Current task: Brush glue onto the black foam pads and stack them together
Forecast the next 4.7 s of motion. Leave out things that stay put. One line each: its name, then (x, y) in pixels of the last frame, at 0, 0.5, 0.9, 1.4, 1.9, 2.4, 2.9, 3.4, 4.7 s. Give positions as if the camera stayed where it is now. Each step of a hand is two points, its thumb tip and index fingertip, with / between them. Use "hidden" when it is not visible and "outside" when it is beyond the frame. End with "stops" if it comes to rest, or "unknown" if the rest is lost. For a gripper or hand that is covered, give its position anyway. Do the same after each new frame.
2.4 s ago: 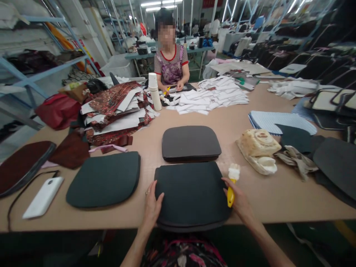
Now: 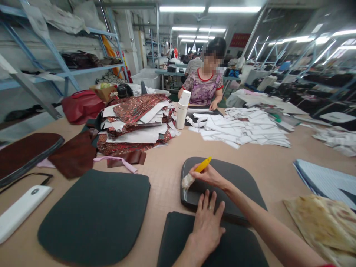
yellow-handled glue brush: (196, 172) (210, 145) (243, 152) (268, 164) (307, 230) (223, 207) (328, 240) (341, 245) hidden
black foam pad: (224, 185) (224, 185) (224, 185) (224, 185) (224, 185) (224, 185) (224, 185) (224, 185) (235, 207)
left hand: (230, 233)/(226, 203) (230, 234)/(226, 201) (225, 229)/(227, 200) (218, 225)/(228, 200) (220, 225)/(228, 200) (183, 184)/(189, 173) (198, 199)/(200, 180) (204, 202)/(209, 193) (168, 215)/(166, 182)
right hand: (192, 173)/(192, 173) (205, 146)/(203, 146) (237, 152)/(236, 154) (265, 162)/(260, 162) (296, 220)/(288, 216) (215, 203)/(211, 200) (311, 231)/(308, 231) (327, 233)/(313, 231) unknown

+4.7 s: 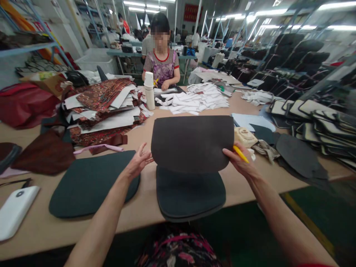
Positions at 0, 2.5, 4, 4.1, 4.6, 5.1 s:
yellow-handled glue brush: hidden (227, 174) (224, 171) (224, 171) (225, 172) (221, 178)
black foam pad: (192, 143) (190, 183) (188, 181) (188, 182) (190, 183) (192, 184)

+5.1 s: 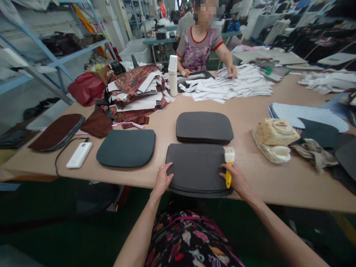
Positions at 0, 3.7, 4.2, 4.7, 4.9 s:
yellow-handled glue brush: (229, 168) hidden hidden (231, 178) (229, 175)
black foam pad: (198, 167) (185, 160) (186, 161) (193, 172) (192, 167)
left hand: (171, 175)/(173, 163) (167, 156)/(163, 147) (167, 156)/(163, 147) (166, 154)/(172, 147) (168, 154)/(177, 148)

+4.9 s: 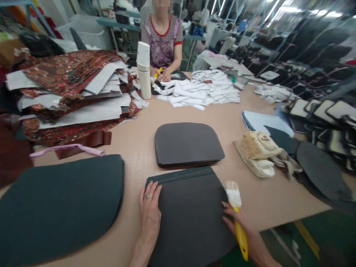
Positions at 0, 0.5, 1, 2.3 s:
yellow-handled glue brush: (238, 220) (201, 201) (219, 186) hidden
black foam pad: (190, 221) (199, 210) (202, 214) (185, 219)
dark green rounded panel: (58, 208) (58, 208) (58, 208) (44, 224)
left hand: (150, 200)/(162, 187) (154, 197)/(163, 185) (152, 198)/(162, 185) (71, 238)/(86, 226)
right hand: (226, 219)/(223, 211) (198, 208)/(195, 207) (213, 189)/(211, 188) unknown

